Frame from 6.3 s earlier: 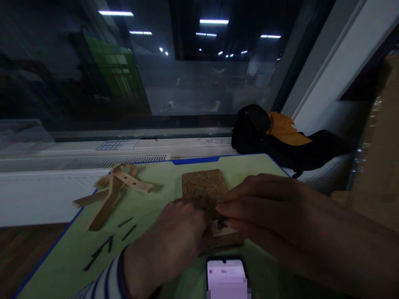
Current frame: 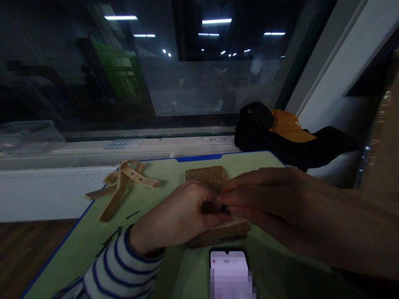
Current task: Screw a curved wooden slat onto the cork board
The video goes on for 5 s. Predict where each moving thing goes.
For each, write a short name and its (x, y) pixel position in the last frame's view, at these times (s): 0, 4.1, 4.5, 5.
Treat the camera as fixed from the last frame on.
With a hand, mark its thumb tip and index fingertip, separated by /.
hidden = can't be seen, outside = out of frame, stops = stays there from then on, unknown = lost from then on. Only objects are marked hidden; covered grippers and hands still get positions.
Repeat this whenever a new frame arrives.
right hand: (239, 210)/(229, 218) (231, 211)/(220, 208) (238, 207)/(215, 197) (235, 210)/(219, 201)

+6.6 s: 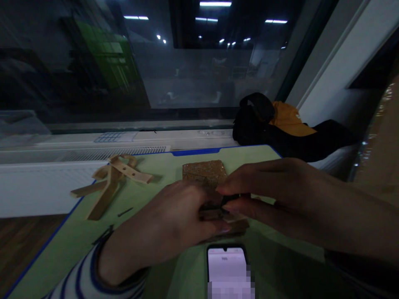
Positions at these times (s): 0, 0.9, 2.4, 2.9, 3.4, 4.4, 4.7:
left hand: (232, 224)/(226, 220) (233, 212)/(227, 225) (230, 212)/(228, 218) (232, 214)/(227, 218) (229, 214)/(230, 220) (231, 213)/(229, 217) (228, 213)/(230, 220)
right hand: (234, 206)/(219, 201) (232, 216)/(234, 217) (236, 208)/(222, 206) (243, 215)/(228, 212) (239, 211)/(224, 210) (242, 209)/(224, 204) (240, 209)/(227, 206)

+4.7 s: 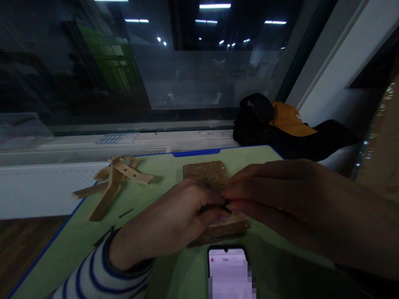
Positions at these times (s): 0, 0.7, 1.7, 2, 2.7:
small black screwdriver key: (226, 205) (229, 202) (222, 203) (221, 199) (221, 199)
right hand: (240, 209)/(227, 206) (237, 215)/(220, 202) (234, 210)/(225, 215) (233, 205)/(217, 198) (249, 206)/(228, 204)

